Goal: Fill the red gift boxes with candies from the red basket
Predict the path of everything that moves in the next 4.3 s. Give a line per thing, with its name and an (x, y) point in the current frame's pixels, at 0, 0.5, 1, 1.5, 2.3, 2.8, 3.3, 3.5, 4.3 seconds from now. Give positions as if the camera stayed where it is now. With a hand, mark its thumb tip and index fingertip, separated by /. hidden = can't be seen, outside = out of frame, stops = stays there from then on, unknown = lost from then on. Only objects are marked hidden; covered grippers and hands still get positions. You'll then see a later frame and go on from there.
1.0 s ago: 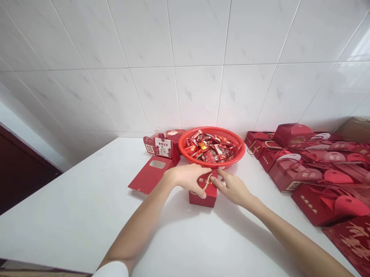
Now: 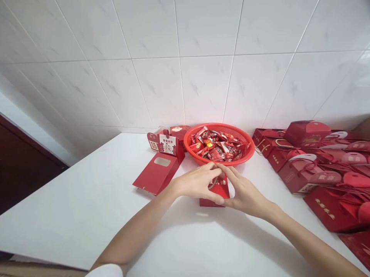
red gift box with ribbon bow and rope handles: (214, 191) (216, 188) (218, 187) (205, 190) (207, 197) (206, 199) (207, 201) (211, 199) (277, 211)
red gift box with white illustrated panel and window: (170, 145) (170, 145) (170, 145) (170, 145) (170, 145) (172, 147) (178, 158) (183, 162) (234, 180)
left hand: (225, 203)/(222, 184) (217, 200)/(227, 167) (213, 195)/(220, 158) (211, 170)/(213, 167) (190, 146)/(187, 151) (169, 147)/(170, 134) (173, 145)/(175, 144) (183, 149)/(183, 147) (224, 158)/(223, 150)
right hand: (219, 198)/(214, 165) (223, 199)/(221, 157) (227, 199)/(223, 156) (212, 210)/(193, 206) (223, 179)/(218, 179) (226, 179)/(230, 184) (216, 188)/(216, 185) (226, 177)/(224, 175) (250, 166)/(259, 175)

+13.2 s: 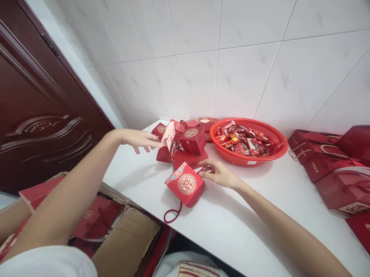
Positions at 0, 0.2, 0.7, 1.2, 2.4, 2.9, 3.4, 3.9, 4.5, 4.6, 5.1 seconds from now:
red gift box with round emblem and cord handles: (186, 185) (183, 183) (191, 188) (197, 182) (228, 177) (231, 179) (231, 175) (231, 181) (237, 177) stops
red and cream gift box with cartoon couple: (168, 145) (172, 147) (164, 159) stops
red gift box with gold medallion and cord handles: (193, 139) (193, 139) (199, 138) (201, 130) (193, 136) stops
left hand: (166, 145)/(163, 145) (176, 148)/(173, 140) (203, 141)/(199, 127) (203, 128)/(206, 120) (235, 162)/(228, 161) (233, 164)/(220, 162) (218, 178)/(231, 155) (215, 182)/(227, 165) (229, 149)/(233, 146) (230, 148)/(236, 146) (233, 142)/(237, 139)
right hand: (198, 174)/(196, 168) (196, 182)/(195, 172) (205, 179)/(210, 184) (213, 168)/(221, 173) (239, 161)/(241, 166) (234, 162)/(241, 174) unknown

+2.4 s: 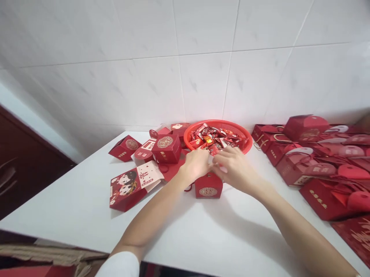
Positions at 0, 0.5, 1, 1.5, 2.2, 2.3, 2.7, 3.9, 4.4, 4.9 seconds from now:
red gift box with round emblem and cord handles: (208, 184) (211, 186) (210, 181) (212, 187) (216, 182) stops
left hand: (212, 166)/(206, 167) (211, 169)/(198, 170) (198, 188)/(208, 159) (197, 192)/(206, 170) (204, 155)/(208, 150) (206, 153)/(211, 150) (208, 146)/(211, 143) (218, 136)/(215, 129) (218, 136)/(215, 131) (213, 163)/(214, 163)

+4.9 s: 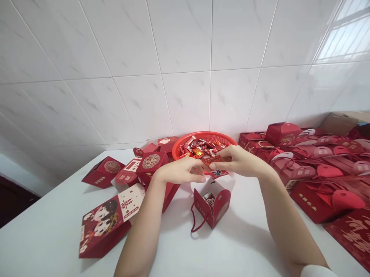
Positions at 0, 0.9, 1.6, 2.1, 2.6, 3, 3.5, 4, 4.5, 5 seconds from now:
red gift box with round emblem and cord handles: (212, 205) (213, 204) (200, 208) (196, 214) (201, 214) (202, 214) (208, 203) stops
left hand: (206, 180)/(206, 179) (201, 210)/(198, 195) (193, 215)/(190, 199) (192, 201)/(196, 186) (204, 196)/(191, 194) (198, 215)/(196, 200) (200, 201)/(201, 191) (200, 202)/(201, 191) (199, 202)/(201, 191) (200, 199)/(205, 189)
right hand: (209, 165)/(226, 169) (224, 185)/(228, 176) (219, 200)/(213, 191) (204, 238)/(208, 214) (211, 210)/(219, 205) (208, 211)/(214, 197) (217, 198)/(223, 194) (216, 203)/(224, 198) (222, 204)/(223, 198) (214, 189)/(216, 180)

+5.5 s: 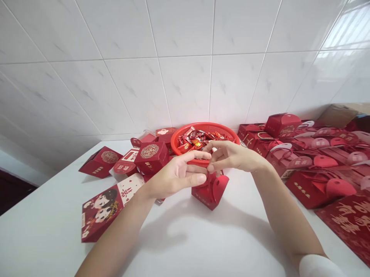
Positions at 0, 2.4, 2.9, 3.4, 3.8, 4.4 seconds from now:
red gift box with gold medallion and cord handles: (152, 158) (152, 158) (152, 158) (162, 164) (191, 207) (190, 212)
left hand: (207, 177)/(213, 158) (219, 212)/(223, 209) (181, 161)/(184, 154) (159, 158)/(154, 154) (188, 190)/(188, 175) (194, 208)/(200, 182)

